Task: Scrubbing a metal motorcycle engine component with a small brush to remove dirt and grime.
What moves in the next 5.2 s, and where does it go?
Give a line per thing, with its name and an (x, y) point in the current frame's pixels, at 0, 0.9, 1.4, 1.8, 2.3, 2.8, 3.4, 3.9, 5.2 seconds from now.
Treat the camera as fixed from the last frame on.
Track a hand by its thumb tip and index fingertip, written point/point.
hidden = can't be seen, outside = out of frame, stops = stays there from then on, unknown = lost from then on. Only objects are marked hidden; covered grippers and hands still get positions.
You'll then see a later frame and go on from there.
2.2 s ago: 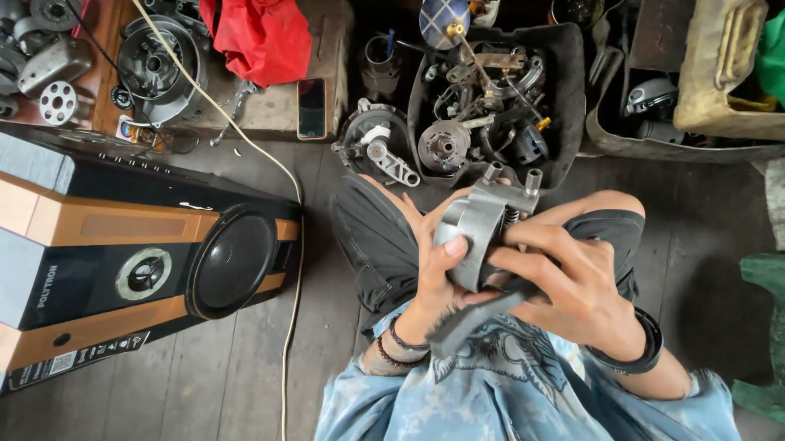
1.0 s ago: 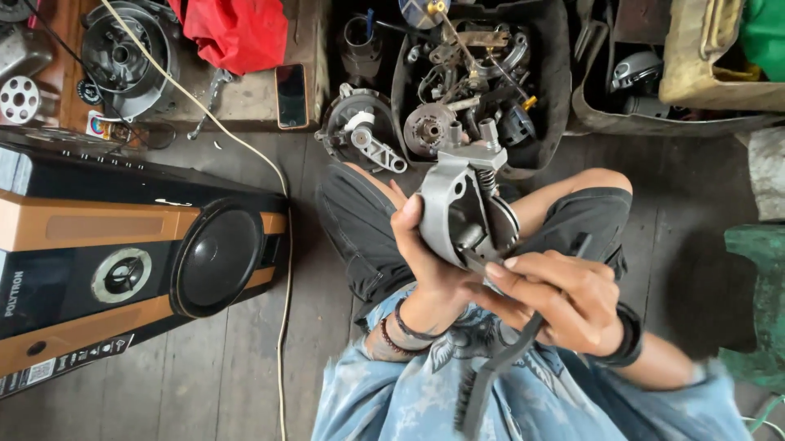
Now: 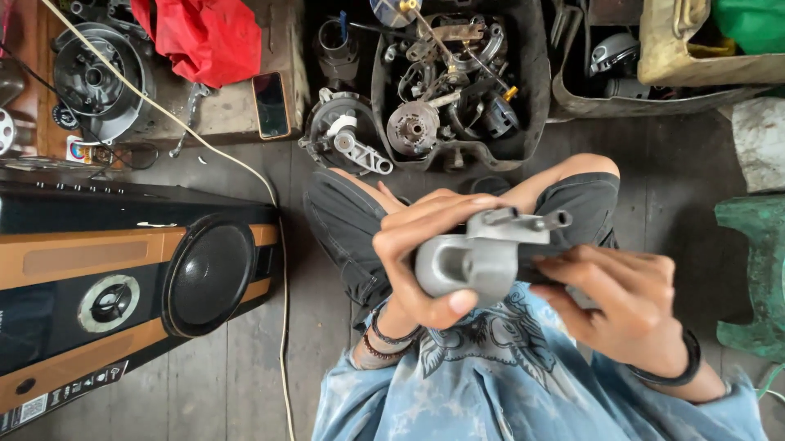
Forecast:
silver metal engine component: (478, 260) (416, 224) (426, 235) (413, 238) (410, 241) (411, 240) (444, 233) (445, 227) (478, 214)
small black brush: (546, 267) (495, 252) (494, 253) (516, 261) (504, 264) (517, 257) (523, 260) (526, 235) (529, 251)
left hand: (477, 297)/(489, 204) (393, 245)/(386, 181) (417, 282)/(416, 178) (394, 282)/(402, 175) (385, 285)/(419, 182) (388, 267)/(420, 185) (420, 252)/(434, 187) (419, 244)/(439, 173) (463, 238)/(456, 191)
right hand: (535, 281)/(551, 270) (495, 255)/(499, 251) (484, 251)/(484, 245) (530, 270)/(516, 259) (520, 270)/(518, 269) (529, 267)/(521, 261) (531, 271)/(526, 263) (543, 249)/(532, 243) (538, 266)/(538, 239)

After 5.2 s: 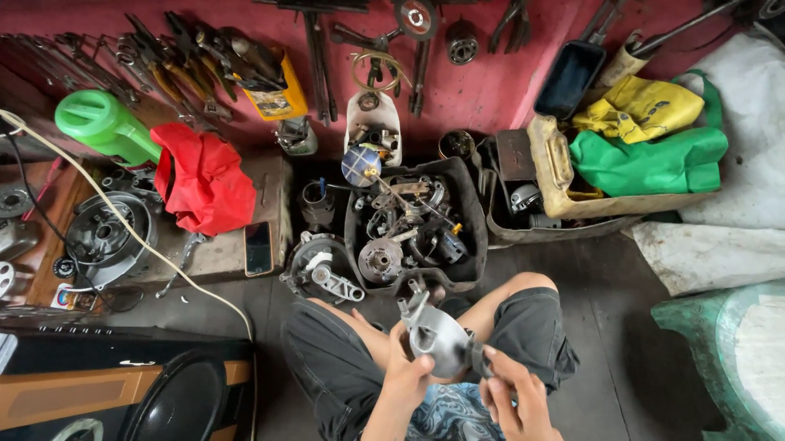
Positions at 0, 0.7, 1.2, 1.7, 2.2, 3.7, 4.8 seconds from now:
silver metal engine component: (437, 336) (439, 353) (429, 348) (410, 340) (400, 335) (433, 352) (459, 355)
small black brush: (483, 364) (482, 352) (473, 352) (451, 354) (439, 361) (476, 344) (500, 354)
left hand: (425, 358)/(416, 317) (445, 377)/(440, 327) (432, 366)/(418, 311) (397, 346)/(399, 302) (386, 342)/(393, 300) (398, 330)/(437, 324) (445, 341)/(455, 343)
right hand: (494, 378)/(488, 351) (493, 367)/(485, 346) (483, 365)/(476, 345) (464, 368)/(452, 349) (452, 372)/(439, 357) (487, 350)/(484, 342) (504, 336)/(502, 343)

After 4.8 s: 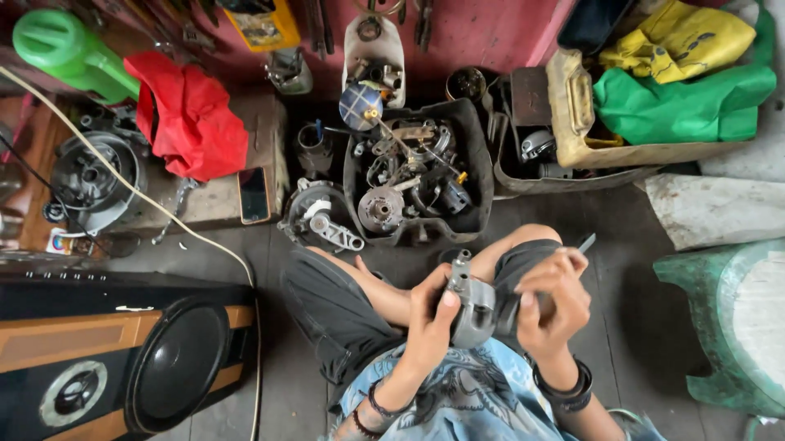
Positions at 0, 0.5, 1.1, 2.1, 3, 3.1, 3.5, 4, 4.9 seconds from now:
silver metal engine component: (471, 306) (477, 311) (463, 306) (460, 313) (458, 298) (458, 299) (445, 298) (434, 322) (418, 324)
small black brush: (515, 306) (523, 319) (501, 338) (507, 312) (505, 321) (507, 313) (490, 318) (487, 311) (489, 321)
left hand: (458, 292)/(467, 293) (460, 291)/(476, 294) (436, 287)/(462, 281) (456, 324)/(468, 278) (444, 300)/(460, 266) (443, 306)/(460, 274) (431, 316)/(455, 271) (459, 348)/(446, 294) (436, 355)/(423, 283)
right hand: (521, 289)/(518, 295) (530, 304)/(524, 310) (507, 327)/(502, 328) (517, 299)/(512, 299) (514, 310)/(507, 308) (519, 296)/(503, 295) (500, 300)/(487, 302) (500, 290)/(483, 310) (501, 327)/(504, 295)

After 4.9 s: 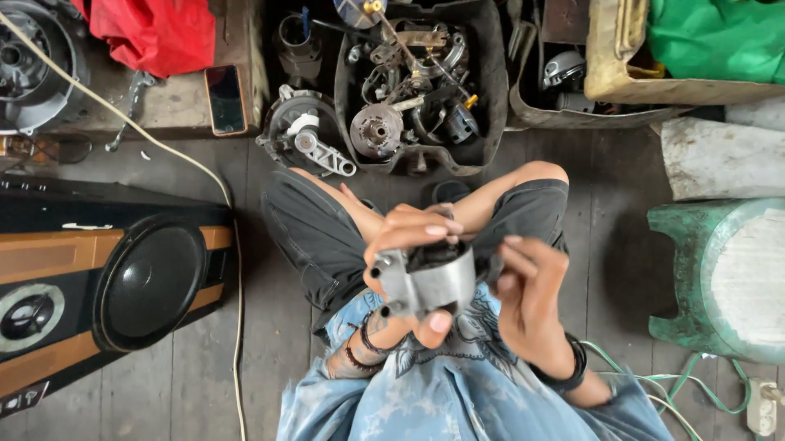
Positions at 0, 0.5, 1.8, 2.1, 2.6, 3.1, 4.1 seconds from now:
silver metal engine component: (429, 279) (447, 282) (448, 272) (457, 268) (476, 262) (484, 264) (487, 264)
small black brush: (495, 269) (504, 257) (506, 272) (525, 270) (577, 289) (620, 261) (573, 280)
left hand: (448, 318)/(440, 231) (463, 316)/(467, 255) (460, 300)/(465, 250) (462, 293)/(474, 244) (448, 228)/(496, 231) (455, 226)/(504, 218) (456, 212)/(517, 224)
right hand: (506, 276)/(518, 244) (519, 271)/(521, 247) (519, 276)/(521, 276) (530, 270)/(513, 266) (576, 293)/(525, 286) (536, 286)/(498, 303) (565, 270)/(525, 268)

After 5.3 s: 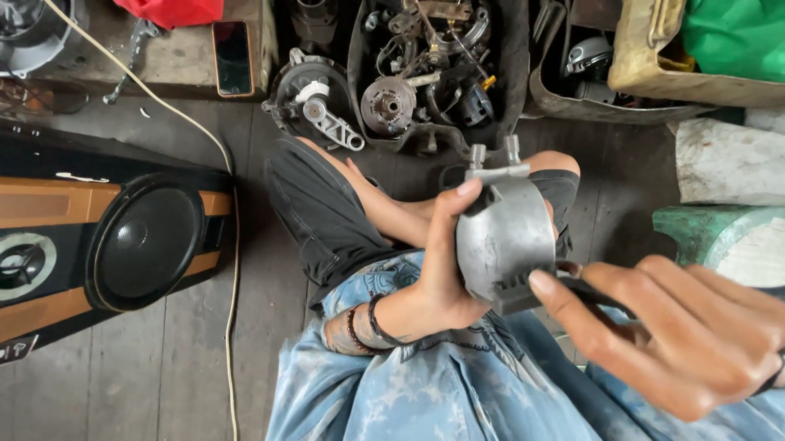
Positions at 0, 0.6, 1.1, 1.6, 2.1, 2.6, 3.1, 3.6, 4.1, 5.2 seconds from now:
silver metal engine component: (504, 235) (520, 273) (535, 301) (526, 298) (521, 283) (485, 234) (467, 210) (463, 215) (488, 217) (480, 215)
small black brush: (583, 292) (616, 261) (622, 268) (624, 265) (634, 292) (616, 311) (592, 280) (610, 260) (594, 264) (533, 294)
left hand: (468, 185)/(537, 201) (494, 246)/(548, 224) (516, 225)/(563, 235) (507, 223)/(556, 237) (499, 208)/(564, 238) (438, 161)/(513, 195) (400, 160)/(474, 156) (404, 234)/(320, 145) (449, 244)/(486, 161) (465, 224)/(494, 175)
right hand: (571, 286)/(546, 277) (621, 279)/(562, 243) (637, 302)/(568, 254) (634, 282)/(573, 251) (640, 317)/(597, 289) (532, 301)/(514, 309) (542, 269)/(528, 265) (560, 258)/(567, 258) (564, 281)/(562, 270) (450, 286)/(522, 193)

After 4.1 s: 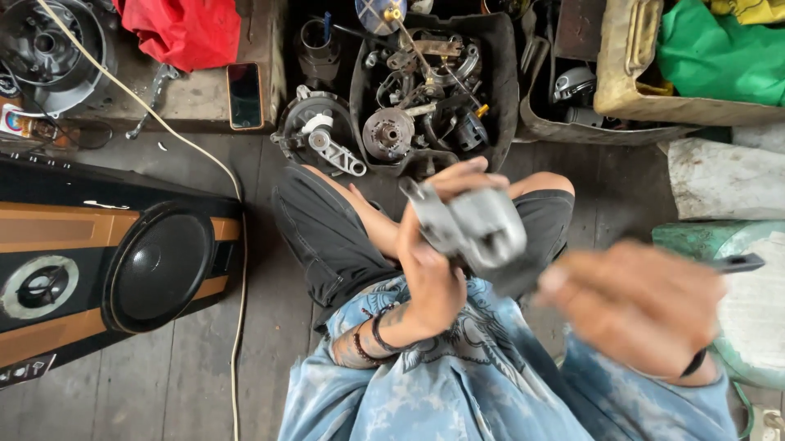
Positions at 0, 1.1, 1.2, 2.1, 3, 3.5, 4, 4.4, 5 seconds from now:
silver metal engine component: (472, 228) (471, 230) (455, 220) (460, 213) (440, 212) stops
small black brush: (577, 272) (523, 303) (530, 284) (525, 267) (512, 265) (520, 252) (512, 271) (513, 261) (508, 272)
left hand: (436, 251)/(470, 178) (456, 237)/(484, 193) (438, 218)/(461, 169) (451, 229)/(472, 171) (440, 230)/(447, 170) (457, 240)/(460, 179) (450, 240)/(450, 171) (459, 240)/(456, 169) (461, 239)/(450, 172)
right hand: (551, 289)/(547, 277) (446, 298)/(508, 208) (461, 327)/(537, 209) (519, 275)/(540, 253) (499, 271)/(513, 250) (513, 263)/(530, 240) (500, 278)/(512, 255) (506, 274)/(522, 249) (498, 281)/(512, 256)

